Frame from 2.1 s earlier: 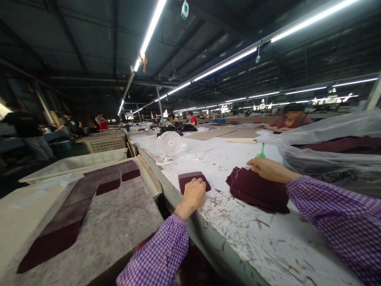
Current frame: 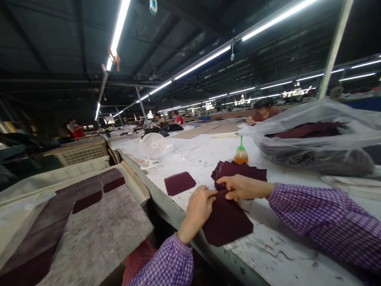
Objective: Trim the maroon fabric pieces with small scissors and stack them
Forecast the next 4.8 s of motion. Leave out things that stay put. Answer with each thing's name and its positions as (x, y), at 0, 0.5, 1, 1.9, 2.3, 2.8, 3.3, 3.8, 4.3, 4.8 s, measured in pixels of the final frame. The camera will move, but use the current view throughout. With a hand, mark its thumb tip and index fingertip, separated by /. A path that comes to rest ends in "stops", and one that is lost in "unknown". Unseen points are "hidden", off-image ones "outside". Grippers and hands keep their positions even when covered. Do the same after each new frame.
maroon fabric piece: (226, 218) (227, 221) (227, 221) (224, 222) (223, 221) (224, 220) (225, 220) (239, 175) (239, 180) (241, 174)
maroon fabric piece: (180, 184) (180, 184) (180, 184) (180, 184) (180, 184) (180, 184) (180, 184) (179, 181) (178, 182) (207, 205)
left hand: (213, 197)/(218, 197) (212, 196)/(218, 200) (211, 197)/(222, 197) (200, 202)/(205, 204) (195, 203)/(197, 207) (196, 203)/(197, 208) (186, 192)/(187, 190) (188, 188)/(189, 188) (177, 180)/(180, 183) (192, 193)/(193, 199)
right hand: (227, 195)/(217, 186) (230, 190)/(227, 192) (227, 196)/(228, 198) (232, 200)/(212, 202) (224, 198)/(204, 201) (222, 198)/(202, 201) (215, 201)/(209, 197) (227, 160)/(224, 161) (220, 163)/(217, 164) (209, 194)/(202, 175)

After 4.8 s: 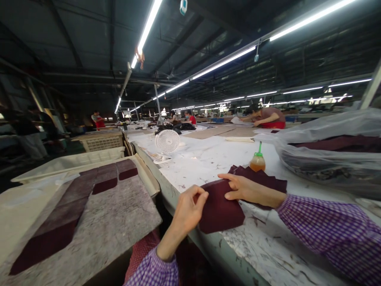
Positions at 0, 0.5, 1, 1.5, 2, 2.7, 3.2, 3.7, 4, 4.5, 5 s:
maroon fabric piece: (221, 207) (232, 226) (234, 227) (234, 229) (235, 227) (231, 227) (233, 226) (228, 213) (254, 189) hidden hidden
stack of maroon fabric pieces: (258, 182) (258, 182) (258, 182) (258, 182) (258, 182) (258, 182) (258, 182) (258, 182) (253, 190) (256, 189) (257, 186)
left hand: (207, 193)/(207, 199) (225, 197)/(228, 199) (223, 199)/(229, 202) (221, 199)/(232, 203) (219, 201)/(227, 205) (207, 204)/(207, 207) (196, 209)/(201, 207) (198, 208)/(202, 204) (198, 205)/(202, 202) (205, 206)/(208, 203) (205, 206)/(209, 204)
right hand: (224, 197)/(216, 177) (239, 210)/(226, 190) (239, 194)/(234, 196) (235, 199)/(236, 201) (239, 203)/(227, 204) (232, 205)/(211, 204) (221, 207)/(210, 201) (226, 192)/(226, 191) (251, 175)/(253, 173) (253, 184)/(253, 177) (254, 183)/(249, 177)

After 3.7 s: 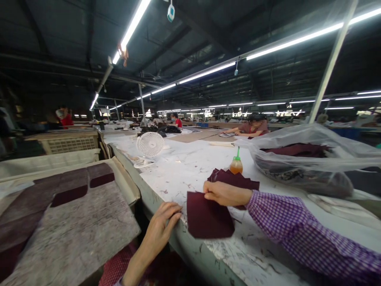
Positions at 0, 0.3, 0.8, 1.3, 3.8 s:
maroon fabric piece: (209, 215) (233, 190) hidden hidden hidden
stack of maroon fabric pieces: (234, 183) (232, 191) (232, 190) (233, 188) hidden
fanned row of maroon fabric pieces: (21, 222) (21, 222) (21, 222) hidden outside
left hand: (180, 212)/(184, 209) (180, 210)/(185, 206) (187, 211)/(191, 206) (187, 210)/(191, 207) (44, 244)/(48, 242)
right hand: (208, 195)/(208, 194) (230, 177)/(232, 175) (232, 186)/(232, 179) (233, 184)/(229, 179) (154, 199)/(149, 198)

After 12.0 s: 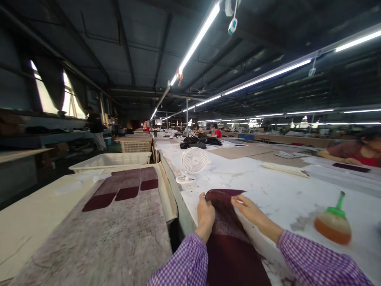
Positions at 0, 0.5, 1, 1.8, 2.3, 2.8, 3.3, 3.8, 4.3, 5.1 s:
fanned row of maroon fabric pieces: (231, 237) (231, 233) (230, 228) (231, 241) (232, 234) stops
maroon fabric piece: hidden hidden hidden (247, 272) (247, 272) (249, 264) (249, 263) (251, 274) (246, 263) outside
right hand: (231, 200)/(229, 196) (214, 192)/(221, 193) (227, 182)/(227, 182) (224, 229)/(216, 221) (223, 204)/(218, 207) (240, 205)/(241, 206) (272, 232)/(265, 244) (271, 282)/outside (258, 265)/(254, 263) (277, 267)/(260, 254)

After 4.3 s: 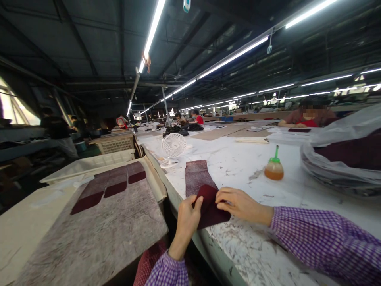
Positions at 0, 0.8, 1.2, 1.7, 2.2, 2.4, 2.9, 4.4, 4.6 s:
maroon fabric piece: (210, 203) (228, 214) (244, 236) (239, 233) (244, 232) (245, 232) (247, 234) (250, 233) (250, 232)
left hand: (200, 195)/(200, 205) (233, 231)/(239, 228) (229, 199)/(227, 197) (226, 205)/(229, 199) (226, 205)/(233, 206) (227, 205)/(234, 206) (231, 205)/(235, 210) (232, 206)/(239, 206) (231, 205)/(241, 203)
right hand: (219, 202)/(218, 203) (228, 198)/(223, 197) (237, 212)/(223, 197) (236, 207)/(228, 199) (242, 197)/(237, 199) (242, 198)/(234, 197) (241, 202)/(240, 204) (244, 202)/(244, 204) (244, 201)/(244, 204)

